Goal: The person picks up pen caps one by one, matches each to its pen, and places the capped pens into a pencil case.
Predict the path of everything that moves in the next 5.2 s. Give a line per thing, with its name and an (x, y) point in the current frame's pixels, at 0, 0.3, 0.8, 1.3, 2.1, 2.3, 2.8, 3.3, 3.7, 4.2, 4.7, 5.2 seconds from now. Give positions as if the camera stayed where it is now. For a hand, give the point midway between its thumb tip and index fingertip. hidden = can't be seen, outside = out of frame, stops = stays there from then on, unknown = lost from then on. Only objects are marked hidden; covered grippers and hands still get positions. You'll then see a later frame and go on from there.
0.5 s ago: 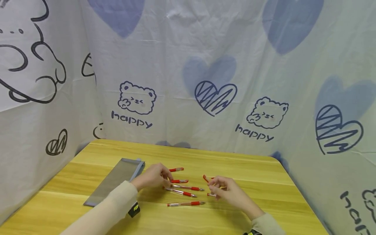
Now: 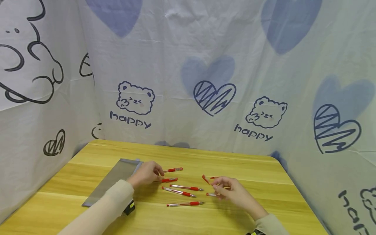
left hand: (163, 175) (161, 174) (163, 176) (170, 181) (178, 192) (180, 194) (181, 197) (184, 201) (184, 202) stops
right hand: (210, 182) (210, 181) (212, 181) (216, 180) (222, 178) (224, 177) (228, 175) (228, 175) (226, 177) (223, 179) stops

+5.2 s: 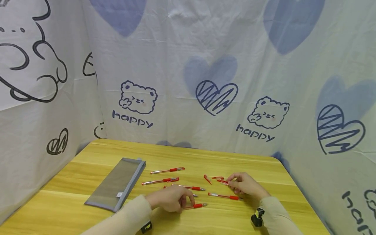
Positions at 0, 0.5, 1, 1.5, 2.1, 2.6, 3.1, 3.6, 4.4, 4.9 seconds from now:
red gel pen: (189, 207) (189, 209) (183, 206) (177, 201) (175, 198) (173, 197) (171, 197) (172, 194) (174, 195) (177, 196)
clear pen cap with red clip: (224, 182) (224, 182) (224, 182) (224, 182) (224, 183) (224, 184) (226, 183) (231, 186) (218, 197) (213, 198)
left hand: (186, 204) (186, 205) (181, 202) (174, 198) (172, 195) (170, 193) (169, 193) (169, 191) (171, 192) (174, 194)
right hand: (224, 180) (224, 180) (223, 180) (223, 182) (222, 183) (223, 184) (224, 183) (230, 186) (219, 197) (215, 198)

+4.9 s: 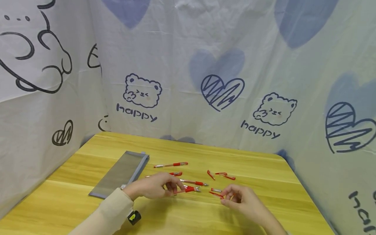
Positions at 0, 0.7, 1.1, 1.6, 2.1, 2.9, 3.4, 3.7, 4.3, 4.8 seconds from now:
red gel pen: (180, 191) (183, 195) (184, 195) (185, 199) (186, 200) stops
clear pen cap with red clip: (217, 194) (214, 195) (214, 195) (212, 198) (209, 200) (208, 201) (208, 201) (208, 201) (207, 202) (205, 202)
left hand: (178, 189) (181, 191) (181, 192) (182, 194) (182, 194) (187, 196) stops
right hand: (218, 194) (215, 196) (215, 195) (213, 197) (211, 198) (209, 198) stops

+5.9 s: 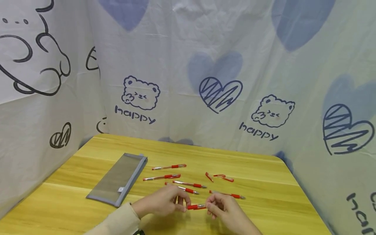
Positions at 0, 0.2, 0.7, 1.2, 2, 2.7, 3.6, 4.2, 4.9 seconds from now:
red gel pen: (187, 208) (188, 206) (188, 206) (177, 176) (168, 173) (159, 178) stops
clear pen cap with red clip: (201, 206) (201, 207) (200, 205) (179, 173) (171, 170) stops
left hand: (187, 205) (187, 205) (186, 201) (169, 174) (162, 166) (166, 170) (177, 178) (179, 182) (180, 185)
right hand: (203, 200) (203, 201) (203, 198) (208, 198) (209, 198) (209, 197) (216, 191) (233, 179) (236, 173)

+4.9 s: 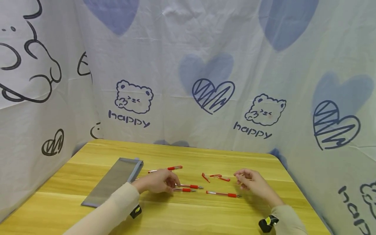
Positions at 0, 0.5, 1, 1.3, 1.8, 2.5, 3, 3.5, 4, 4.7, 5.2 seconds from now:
red gel pen: (177, 190) (178, 192) (177, 195) (177, 195) (176, 197) (174, 197) (167, 196) (161, 196) (157, 191) (154, 185) (155, 182)
left hand: (176, 186) (174, 190) (172, 190) (172, 191) (173, 194) (171, 194) (166, 193) (160, 193) (155, 188) (151, 183) (154, 181)
right hand: (231, 173) (232, 173) (228, 175) (226, 177) (225, 177) (224, 176) (224, 177) (224, 177) (224, 178) (226, 176) (222, 178)

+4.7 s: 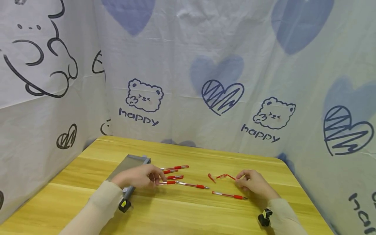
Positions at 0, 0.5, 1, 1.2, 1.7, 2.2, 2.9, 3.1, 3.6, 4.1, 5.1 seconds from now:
red gel pen: (162, 183) (163, 180) (163, 180) (163, 180) (165, 182) (165, 184) (167, 186) (168, 187) (168, 187) (170, 190) (175, 195)
clear pen cap with red clip: (232, 178) (229, 180) (219, 183) (214, 184) (208, 186) (203, 187) (200, 188) (197, 188) (193, 191) (190, 192) (192, 197)
left hand: (159, 180) (162, 178) (163, 178) (163, 178) (164, 179) (165, 181) (166, 182) (166, 182) (167, 184) (168, 185) (175, 190)
right hand: (232, 178) (229, 179) (218, 182) (215, 183) (210, 184) (205, 184) (202, 186) (200, 186) (196, 189) (193, 190) (195, 193)

